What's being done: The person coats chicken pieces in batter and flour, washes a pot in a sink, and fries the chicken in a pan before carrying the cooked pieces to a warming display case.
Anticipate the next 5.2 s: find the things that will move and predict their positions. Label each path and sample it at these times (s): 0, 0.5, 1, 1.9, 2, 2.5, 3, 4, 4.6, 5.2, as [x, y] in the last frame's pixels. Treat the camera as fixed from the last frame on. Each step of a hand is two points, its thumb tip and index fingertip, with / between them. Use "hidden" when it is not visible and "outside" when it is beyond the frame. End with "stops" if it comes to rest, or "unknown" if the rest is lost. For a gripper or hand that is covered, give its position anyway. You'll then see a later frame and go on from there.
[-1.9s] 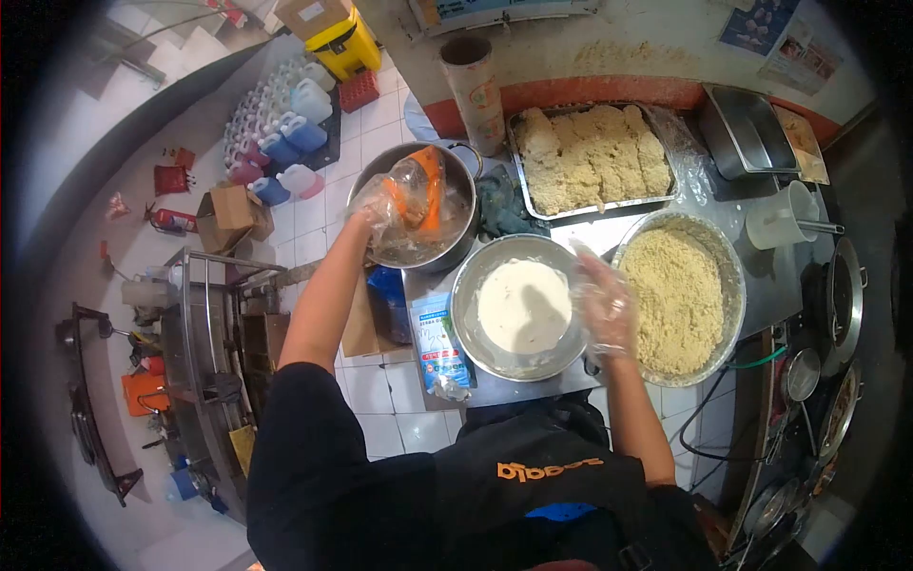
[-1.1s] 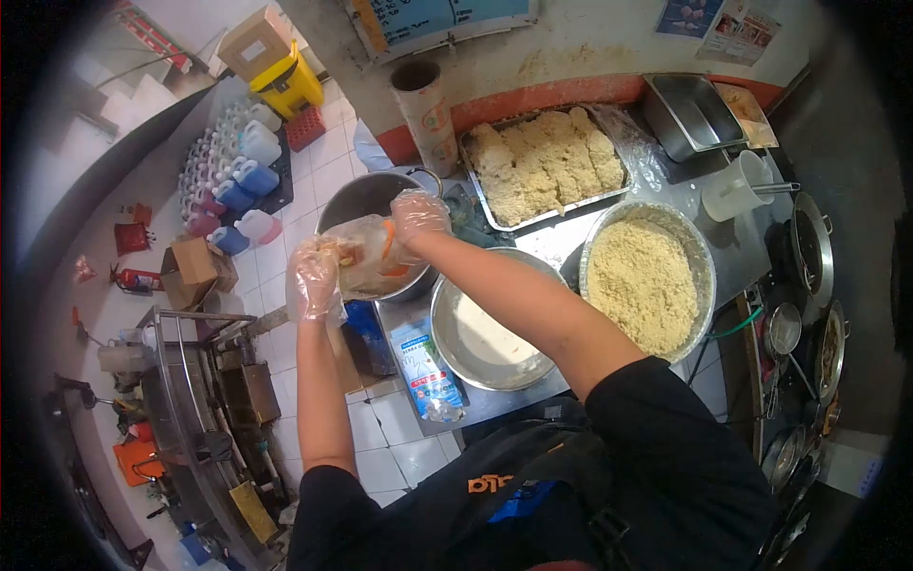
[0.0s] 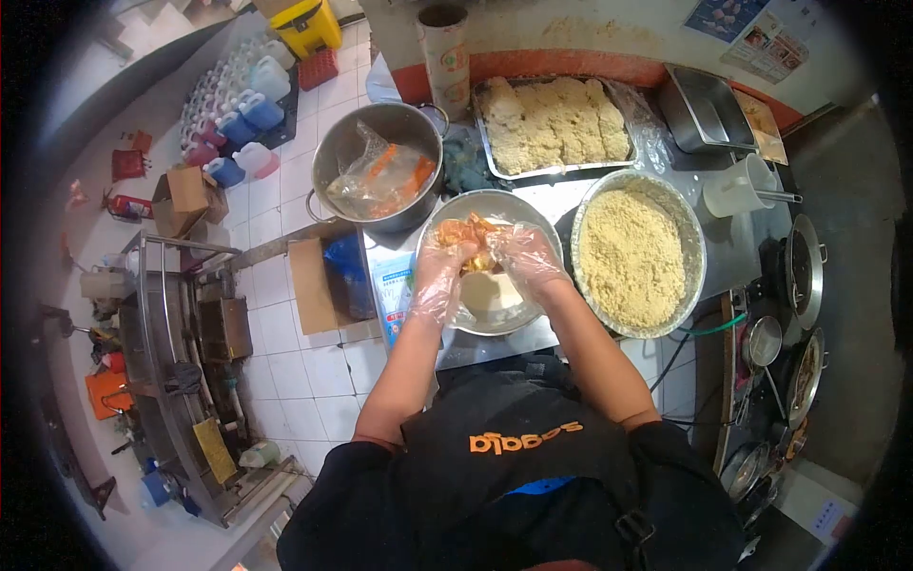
chicken piece: [469, 236] [477, 258] [489, 223] [486, 267] [501, 250] [496, 248] [482, 283] [492, 262] [493, 253] [620, 254]
left hand: [472, 246]/[468, 225] [468, 266]/[470, 240] [429, 269]/[420, 253] [370, 295]/[368, 281] [370, 294]/[367, 281] [373, 296]/[367, 282] [369, 302]/[364, 287] [380, 299]/[377, 284] [409, 317]/[402, 302] [554, 349]/[541, 337]
right hand: [490, 241]/[486, 236] [498, 260]/[491, 252] [497, 236]/[503, 228] [502, 260]/[509, 249] [506, 245]/[517, 231] [488, 268]/[491, 268] [488, 278]/[497, 270] [495, 258]/[510, 245] [495, 248]/[501, 244] [631, 234]/[627, 240]

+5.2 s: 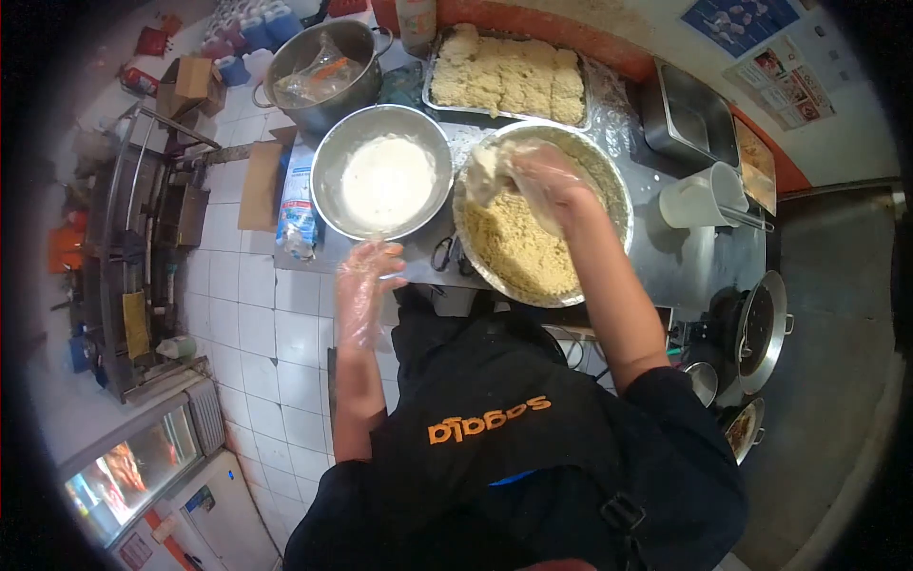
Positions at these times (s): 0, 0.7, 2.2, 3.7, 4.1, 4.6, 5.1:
chicken piece: [485, 171] [546, 210] hidden hidden hidden hidden hidden
left hand: [384, 250]/[382, 241] [543, 250]/[538, 257] [523, 235]/[524, 231] [534, 241]/[534, 235] [541, 248]/[534, 250] [535, 235]/[533, 222] [527, 224]/[532, 186]
right hand: [504, 153]/[501, 161] [558, 230]/[571, 215] [599, 206]/[591, 216] [581, 226]/[569, 235] [551, 250]/[562, 260] [585, 232]/[574, 230] [535, 240]/[557, 195]

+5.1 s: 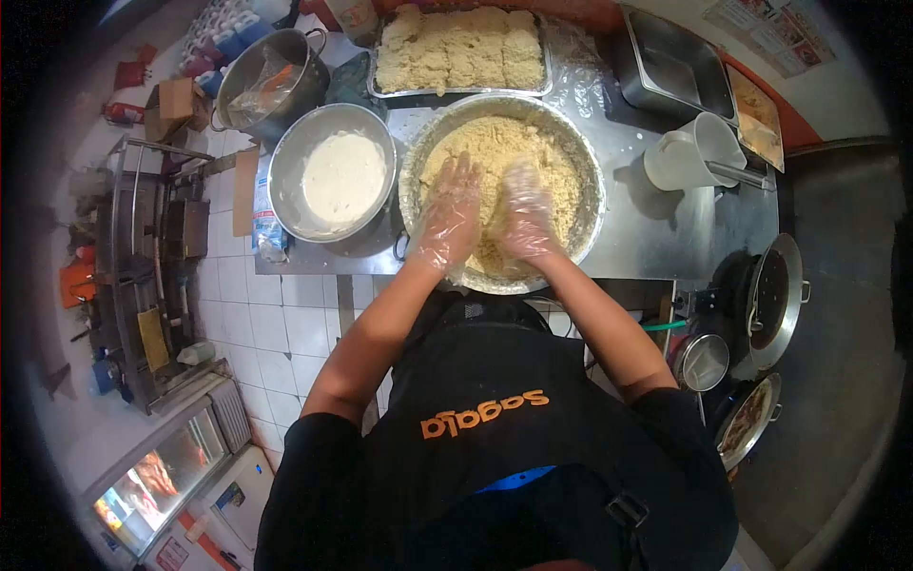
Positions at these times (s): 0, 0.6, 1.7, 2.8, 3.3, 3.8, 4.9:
left hand: [471, 207]/[472, 165] [482, 210]/[491, 183] [420, 206]/[424, 155] [488, 245]/[485, 239] [492, 233]/[482, 235] [487, 236]/[479, 225] [458, 199]/[447, 162]
right hand: [490, 221]/[509, 169] [486, 230]/[490, 185] [483, 203]/[491, 180] [504, 227]/[521, 220] [508, 225]/[504, 225] [520, 223]/[525, 223] [467, 186]/[483, 143]

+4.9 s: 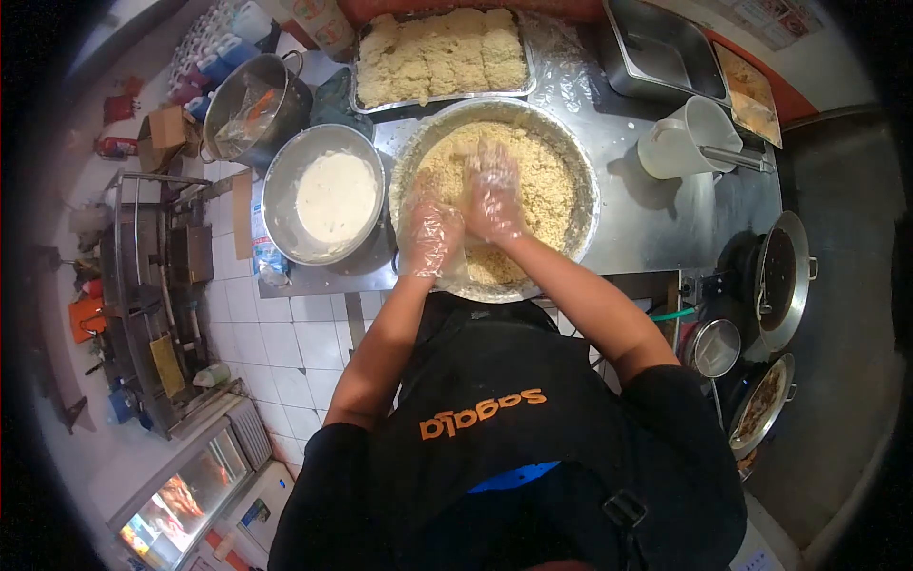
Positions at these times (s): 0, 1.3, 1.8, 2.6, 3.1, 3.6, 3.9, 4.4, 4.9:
chicken piece: hidden hidden [500, 178] [500, 178] [491, 150] [430, 54] [410, 1] [392, 26] [386, 43]
left hand: [449, 211]/[434, 176] [423, 215]/[403, 177] [423, 228]/[405, 191] [418, 246]/[397, 209] [424, 248]/[403, 210] [383, 281]/[380, 246] [342, 317]/[339, 292] [274, 303]/[272, 281] [247, 298]/[246, 276]
right hand: [457, 197]/[469, 152] [457, 187]/[462, 155] [502, 159]/[502, 144] [505, 172]/[499, 154] [513, 144]/[520, 123] [455, 40]/[462, 30] [420, 3]/outside [389, 18]/[403, 11] [388, 30]/[402, 22]

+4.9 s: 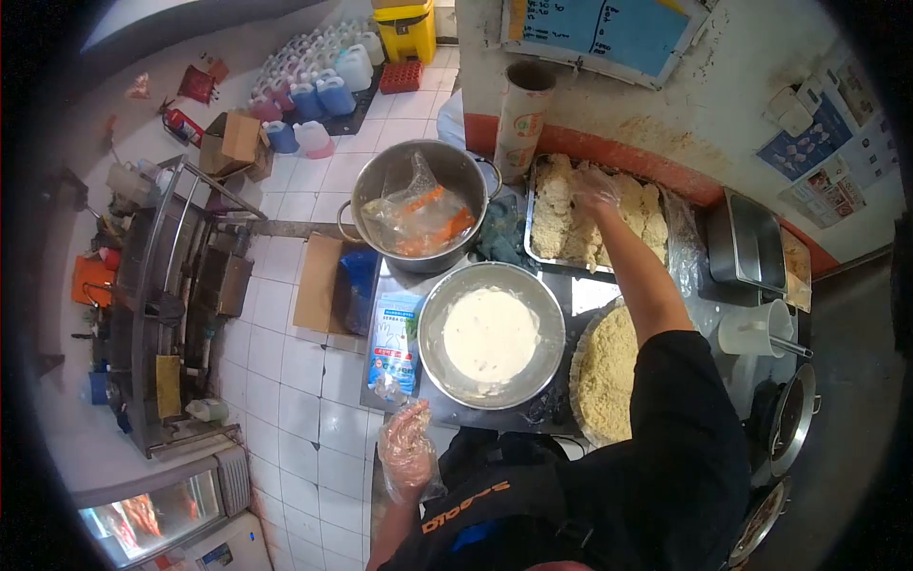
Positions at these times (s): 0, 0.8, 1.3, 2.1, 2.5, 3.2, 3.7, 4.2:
chicken piece: [576, 197] [611, 218] hidden hidden hidden hidden hidden hidden
left hand: [424, 439]/[429, 417] [595, 364]/[605, 337] [629, 372]/[635, 367] [657, 370]/[650, 358] [663, 418]/[648, 390] [498, 472]/[504, 443] [306, 308]/[296, 293] [336, 336]/[335, 327]
right hand: [574, 179]/[582, 173] [650, 333]/[630, 327] [732, 444]/[716, 412] [661, 408]/[660, 398] [661, 383]/[661, 378] [519, 487]/[504, 472] [459, 447]/[465, 431] [489, 394]/[494, 383]

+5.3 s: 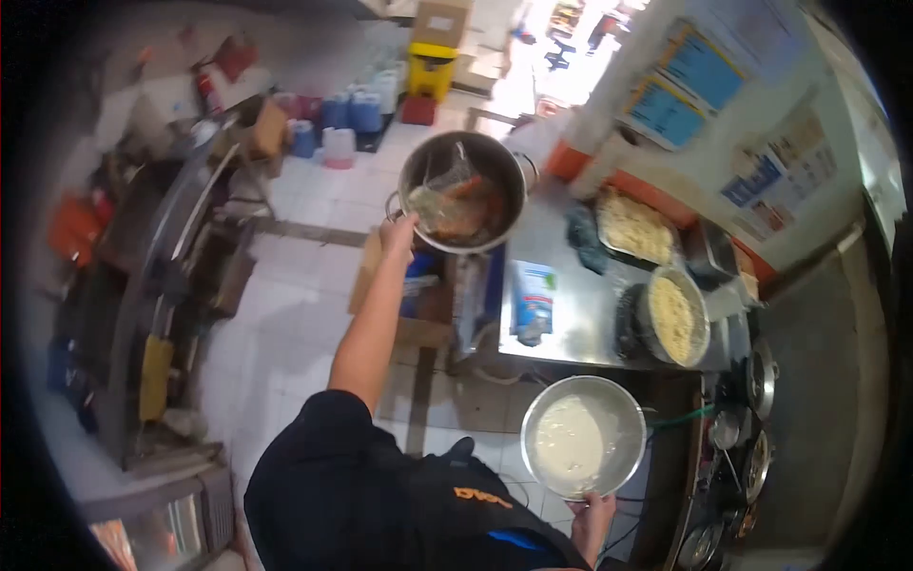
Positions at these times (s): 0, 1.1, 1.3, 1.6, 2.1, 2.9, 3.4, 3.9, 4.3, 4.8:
clear plastic bag with orange marinade: [456, 203] [196, 514] [212, 518] hidden hidden [159, 468] [135, 436] [256, 316] [379, 235] [398, 256]
steel pot with two handles: [462, 193] [201, 517] [219, 519] hidden hidden [169, 479] [146, 432] [277, 338] [355, 183] [367, 200]
steel bowl of white batter: [583, 437] [102, 300] [106, 313] [119, 322] [116, 321] [116, 321] [116, 321] hidden hidden hidden
left hand: [416, 218]/[413, 217] [199, 520]/[205, 518] [207, 505]/[214, 507] unknown
right hand: [586, 494]/[597, 477] [118, 288]/[118, 284] [120, 300]/[119, 297] [128, 313]/[132, 311] [115, 297]/[119, 297] [94, 254]/[94, 249] [132, 422]/[129, 440] [241, 344]/[241, 349] [367, 260]/[370, 263] [311, 291]/[321, 308]

